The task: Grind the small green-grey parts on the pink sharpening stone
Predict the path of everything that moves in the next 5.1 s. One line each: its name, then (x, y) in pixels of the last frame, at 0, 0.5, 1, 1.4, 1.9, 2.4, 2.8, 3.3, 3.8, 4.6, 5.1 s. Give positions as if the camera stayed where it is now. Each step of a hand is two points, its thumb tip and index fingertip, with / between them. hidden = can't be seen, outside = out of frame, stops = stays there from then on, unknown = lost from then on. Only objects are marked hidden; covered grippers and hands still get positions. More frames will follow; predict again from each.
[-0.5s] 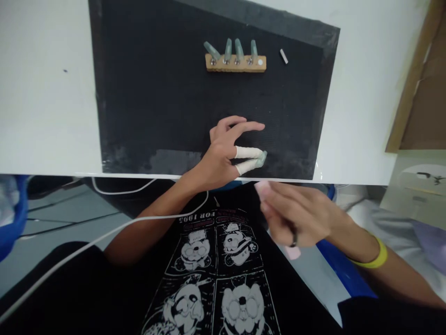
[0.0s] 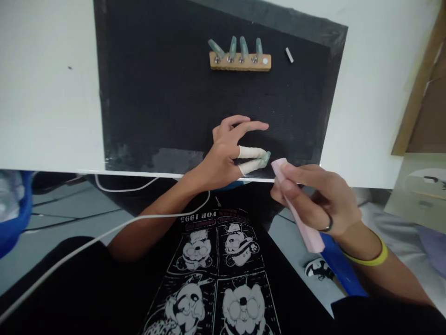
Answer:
long pink sharpening stone: (298, 205) (285, 205) (287, 189) (300, 160) (343, 15) (348, 14) (353, 10) (339, 36) (330, 39) (363, 26) outside
small green-grey nail tip: (266, 159) (267, 160) (261, 130) (278, 105) (272, 83) (274, 89) (273, 92) (272, 103) (270, 97) (266, 83) (270, 87)
left hand: (262, 161)/(264, 160) (261, 163)/(264, 162) (257, 134)/(260, 132) (275, 111)/(278, 109) (277, 90)/(280, 87) (274, 97)/(277, 92) (277, 104)/(277, 101) (273, 117)/(269, 109) (274, 111)/(268, 105) (270, 89)/(265, 86) (272, 93)/(268, 93)
right hand: (278, 191)/(269, 196) (273, 190)/(265, 180) (269, 177)/(279, 168) (276, 159)/(316, 134) (322, 48)/(332, 21) (341, 36)/(330, 17) (348, 35)/(336, 8) (325, 70)/(319, 35) (314, 69)/(312, 43) (304, 81)/(333, 17) (344, 35)/outside

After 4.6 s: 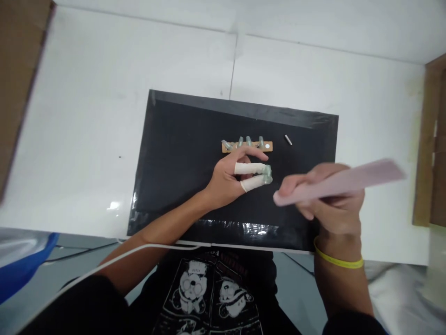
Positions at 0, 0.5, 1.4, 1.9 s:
long pink sharpening stone: (338, 182) (362, 148) (349, 156) (327, 186)
right hand: (297, 198)/(313, 174) (326, 173)/(345, 152) (318, 171)/(342, 156) (298, 199)/(305, 175)

